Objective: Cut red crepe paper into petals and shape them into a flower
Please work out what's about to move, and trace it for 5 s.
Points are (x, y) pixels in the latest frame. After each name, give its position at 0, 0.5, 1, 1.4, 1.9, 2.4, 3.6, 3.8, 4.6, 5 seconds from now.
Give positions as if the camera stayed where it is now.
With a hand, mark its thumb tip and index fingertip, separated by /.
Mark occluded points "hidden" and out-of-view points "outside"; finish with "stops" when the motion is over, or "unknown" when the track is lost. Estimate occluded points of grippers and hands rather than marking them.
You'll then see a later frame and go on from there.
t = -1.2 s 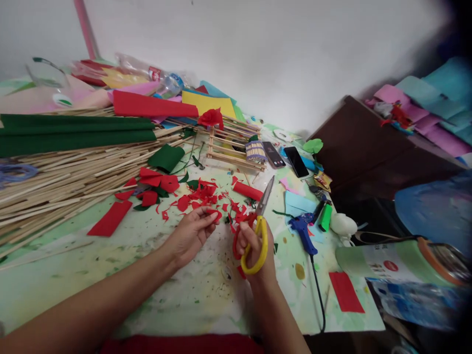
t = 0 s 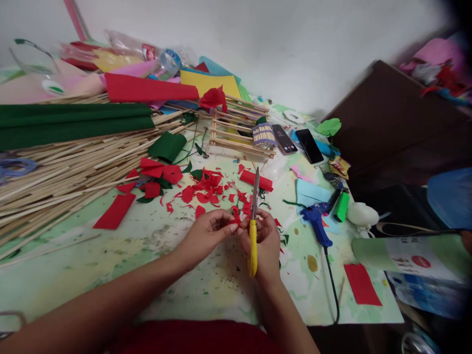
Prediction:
scissors with yellow and red handles: (254, 225) (235, 232) stops
small red crepe paper petal: (236, 220) (217, 203) (212, 202) (213, 197) (214, 197) (215, 196) (215, 190) stops
left hand: (238, 227)/(236, 225) (217, 203)/(212, 195) (215, 202)/(212, 193) (219, 202)/(216, 192) (221, 202)/(216, 193) (220, 201)/(216, 191) (216, 194)/(212, 186) stops
right hand: (236, 230)/(252, 211) (227, 237)/(242, 212) (223, 236)/(241, 209) (229, 235)/(241, 210) (229, 236)/(240, 210) (229, 238)/(238, 215) (228, 239)/(234, 218) (227, 240)/(233, 220) (228, 241)/(234, 216) (228, 239)/(236, 215)

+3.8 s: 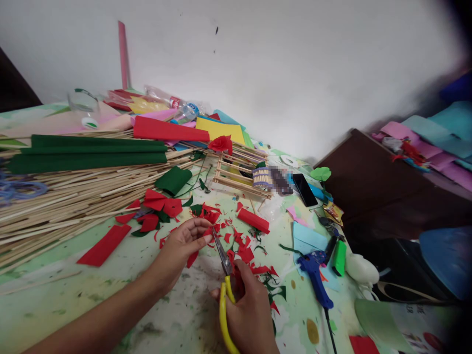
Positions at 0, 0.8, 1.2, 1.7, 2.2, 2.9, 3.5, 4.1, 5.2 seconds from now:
scissors with yellow and red handles: (227, 279) (227, 281) (228, 281) (229, 282) (229, 281) (229, 282) (229, 281) (248, 285) (250, 284)
small red crepe paper petal: (213, 230) (212, 229) (214, 229) (214, 229) (214, 229) (215, 229) (215, 229) (232, 278) (233, 267)
left hand: (214, 235)/(210, 225) (213, 233)/(209, 224) (214, 236)/(212, 225) (216, 238)/(213, 224) (214, 235)/(211, 224) (216, 237)/(213, 224) (216, 236)/(214, 222) (232, 282)/(233, 254) (235, 280)/(234, 249)
right hand: (218, 291)/(227, 265) (219, 292)/(229, 260) (219, 290)/(231, 259) (220, 292)/(230, 260) (218, 292)/(232, 260) (217, 294)/(229, 263) (219, 294)/(228, 268) (231, 288)/(245, 262) (235, 281)/(245, 262)

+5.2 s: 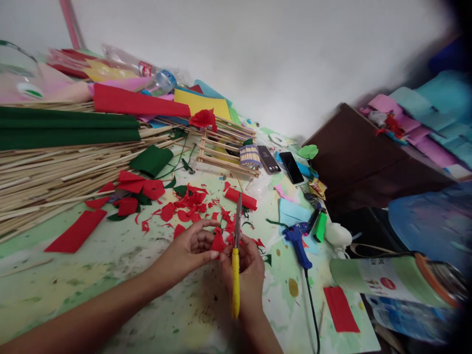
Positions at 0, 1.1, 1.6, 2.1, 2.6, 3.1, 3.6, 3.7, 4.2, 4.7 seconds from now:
scissors with yellow and red handles: (236, 255) (225, 255) (219, 255) (231, 253) (238, 255) (237, 256) (241, 254) stops
small red crepe paper petal: (219, 242) (193, 212) (194, 211) (206, 229) (216, 247) (218, 250) (217, 247) (218, 248) (218, 251) (218, 247)
left hand: (221, 253)/(220, 226) (198, 211)/(192, 197) (199, 214)/(194, 198) (211, 233)/(207, 215) (209, 230)/(206, 215) (217, 252)/(221, 244) (217, 244)/(214, 246) (217, 245)/(214, 246) (218, 246)/(215, 248) (213, 234)/(211, 237)
right hand: (222, 254)/(231, 236) (215, 261)/(232, 232) (210, 265)/(225, 233) (213, 252)/(223, 233) (222, 250)/(226, 241) (225, 252)/(223, 259) (229, 247)/(227, 243) (228, 247)/(232, 237) (223, 250)/(231, 237) (226, 248)/(235, 238)

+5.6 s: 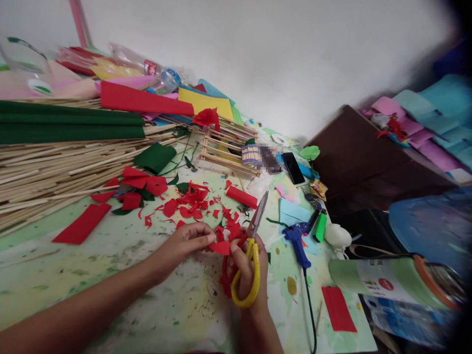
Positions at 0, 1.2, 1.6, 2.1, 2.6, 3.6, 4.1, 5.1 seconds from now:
scissors with yellow and red handles: (249, 249) (245, 249) (240, 250) (224, 250) (219, 252) (260, 257) (274, 257) (228, 247)
small red crepe paper petal: (220, 247) (222, 253) (216, 233) (197, 209) (199, 215) (222, 266) (238, 235) (219, 233)
left hand: (217, 237)/(214, 244) (221, 261)/(217, 261) (216, 236)/(212, 233) (202, 219)/(195, 214) (211, 223)/(206, 217) (223, 270)/(225, 276) (238, 238)/(240, 241) (227, 235)/(223, 233)
right hand: (233, 242)/(240, 234) (228, 246)/(237, 233) (222, 246)/(236, 232) (211, 255)/(224, 233) (208, 260)/(222, 233) (257, 252)/(260, 239) (262, 250)/(276, 232) (221, 240)/(233, 231)

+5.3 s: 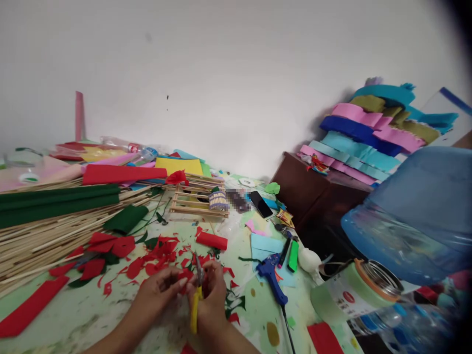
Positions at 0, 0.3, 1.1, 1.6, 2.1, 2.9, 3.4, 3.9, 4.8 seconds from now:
scissors with yellow and red handles: (198, 291) (203, 291) (214, 279) (215, 277) (214, 281) (219, 275) (220, 274) (219, 275) (214, 279)
small red crepe paper petal: (186, 278) (186, 279) (190, 287) (188, 278) (190, 280) (191, 282) stops
left hand: (189, 281)/(185, 282) (188, 283)/(182, 281) (188, 290)/(195, 278) (187, 282)/(184, 284) (190, 287)/(188, 294) (186, 280)/(183, 291) (186, 286)/(183, 291) (186, 287)/(183, 291) (191, 293)/(190, 298)
right hand: (187, 288)/(200, 274) (190, 286)/(205, 270) (196, 280)/(208, 266) (199, 274)/(209, 266) (194, 280)/(209, 267) (203, 271)/(216, 263) (204, 271)/(216, 263) (203, 271)/(215, 263) (193, 281)/(208, 266)

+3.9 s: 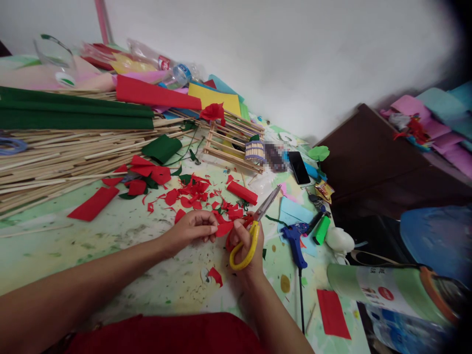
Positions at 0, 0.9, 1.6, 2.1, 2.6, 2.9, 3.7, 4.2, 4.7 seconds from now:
scissors with yellow and red handles: (251, 228) (246, 230) (245, 229) (238, 231) (230, 233) (228, 235) stops
small red crepe paper petal: (223, 228) (224, 227) (219, 223) (209, 214) (207, 210) (204, 203) stops
left hand: (219, 230)/(216, 231) (223, 235)/(222, 238) (218, 223)/(214, 226) (213, 210)/(210, 207) (210, 206)/(207, 203) (210, 208)/(206, 201) stops
right hand: (236, 220)/(247, 215) (226, 226)/(240, 216) (226, 228)/(242, 216) (228, 234)/(239, 213) (225, 237)/(234, 215) (224, 238)/(232, 215) stops

